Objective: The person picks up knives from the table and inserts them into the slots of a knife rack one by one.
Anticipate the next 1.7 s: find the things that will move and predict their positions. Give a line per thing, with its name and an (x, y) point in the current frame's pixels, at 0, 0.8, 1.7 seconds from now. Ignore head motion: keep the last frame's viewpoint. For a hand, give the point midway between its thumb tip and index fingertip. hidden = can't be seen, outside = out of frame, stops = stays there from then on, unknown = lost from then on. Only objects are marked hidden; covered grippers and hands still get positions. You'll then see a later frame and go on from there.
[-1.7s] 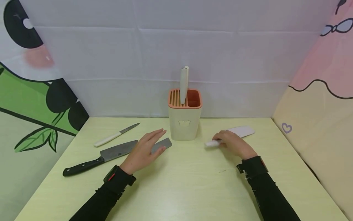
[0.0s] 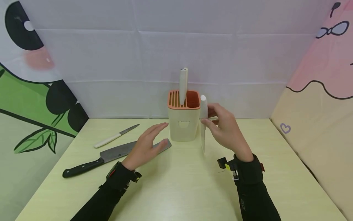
white-handled broad kitchen knife: (204, 123) (190, 124) (190, 124)
left hand: (163, 132) (171, 121) (185, 98)
right hand: (196, 115) (185, 113) (184, 113)

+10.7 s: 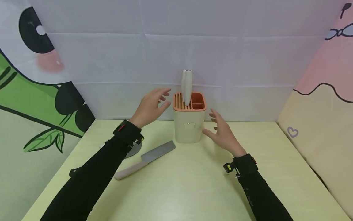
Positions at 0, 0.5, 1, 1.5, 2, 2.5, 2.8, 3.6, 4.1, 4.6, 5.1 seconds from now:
pale pink-handled rectangular knife: (146, 160) (146, 160) (146, 160) (146, 160) (146, 160) (146, 160) (146, 159) (151, 161) (165, 160) (183, 158) (195, 158)
left hand: (165, 96) (148, 120) (138, 142) (137, 148) (135, 157) (135, 164) (134, 166) (137, 168) (151, 167) (168, 162) (181, 162)
right hand: (201, 119) (211, 128) (213, 137) (210, 139) (199, 145) (193, 153) (192, 154) (195, 152) (195, 152) (197, 150) (199, 151)

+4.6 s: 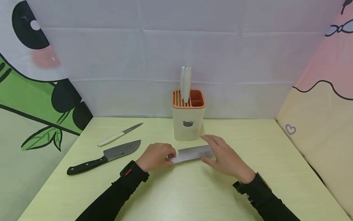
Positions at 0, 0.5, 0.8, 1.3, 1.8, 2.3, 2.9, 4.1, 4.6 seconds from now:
pale pink-handled rectangular knife: (181, 156) (193, 156) (197, 157) (198, 158) stops
left hand: (166, 161) (180, 161) (183, 160) (184, 161) (183, 157) (173, 147) (167, 137) (166, 133) (165, 131)
right hand: (196, 148) (198, 148) (197, 148) (198, 149) (198, 149) (192, 153) (179, 156) (178, 162) (178, 161)

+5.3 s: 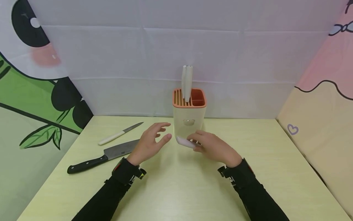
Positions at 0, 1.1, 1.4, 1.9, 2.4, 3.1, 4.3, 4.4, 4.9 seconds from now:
pale pink-handled rectangular knife: (199, 147) (199, 131) (198, 131) (197, 132) (197, 131) (196, 131) (190, 122) (189, 119) (185, 106)
left hand: (166, 130) (167, 131) (168, 132) (174, 132) (187, 113) (196, 110) (189, 96) (188, 93) (183, 78)
right hand: (185, 146) (192, 124) (192, 122) (191, 122) (192, 123) (191, 125) (201, 113) (201, 112) (192, 112)

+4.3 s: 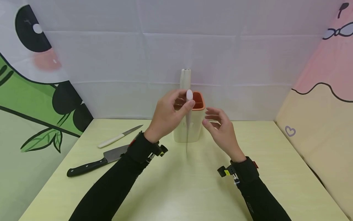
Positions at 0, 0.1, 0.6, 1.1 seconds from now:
pale pink-handled rectangular knife: (188, 124) (187, 121) (183, 109) (181, 100)
left hand: (187, 98) (186, 96) (181, 82) (180, 72)
right hand: (199, 115) (199, 115) (191, 115) (190, 116)

